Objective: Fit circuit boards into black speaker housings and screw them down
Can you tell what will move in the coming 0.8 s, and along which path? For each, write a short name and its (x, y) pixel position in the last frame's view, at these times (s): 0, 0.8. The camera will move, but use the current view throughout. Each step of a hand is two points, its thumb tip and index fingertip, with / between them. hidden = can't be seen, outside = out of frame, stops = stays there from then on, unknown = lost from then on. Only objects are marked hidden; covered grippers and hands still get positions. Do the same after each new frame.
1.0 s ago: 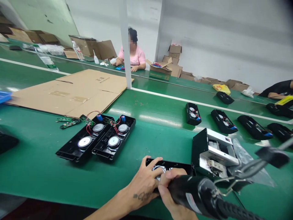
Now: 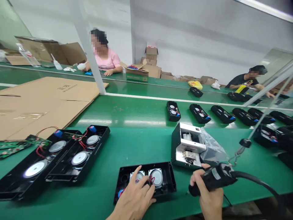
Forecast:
black electric screwdriver: (212, 180) (216, 163)
left hand: (159, 196)/(151, 191) (157, 192)/(150, 198)
right hand: (194, 171)/(200, 168) (196, 158)/(202, 152)

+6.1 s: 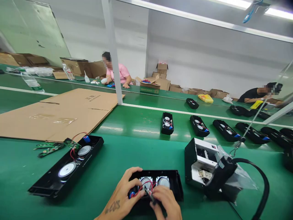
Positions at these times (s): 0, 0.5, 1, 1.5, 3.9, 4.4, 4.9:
black electric screwdriver: (220, 176) (220, 176) (220, 176) (220, 176) (224, 180) (255, 179) (252, 193)
black speaker housing: (155, 186) (154, 190) (156, 192) (157, 190) hidden hidden (161, 196)
left hand: (143, 189)/(141, 192) (135, 197)/(142, 200) (144, 217)/(143, 209) (145, 215)/(147, 209) unknown

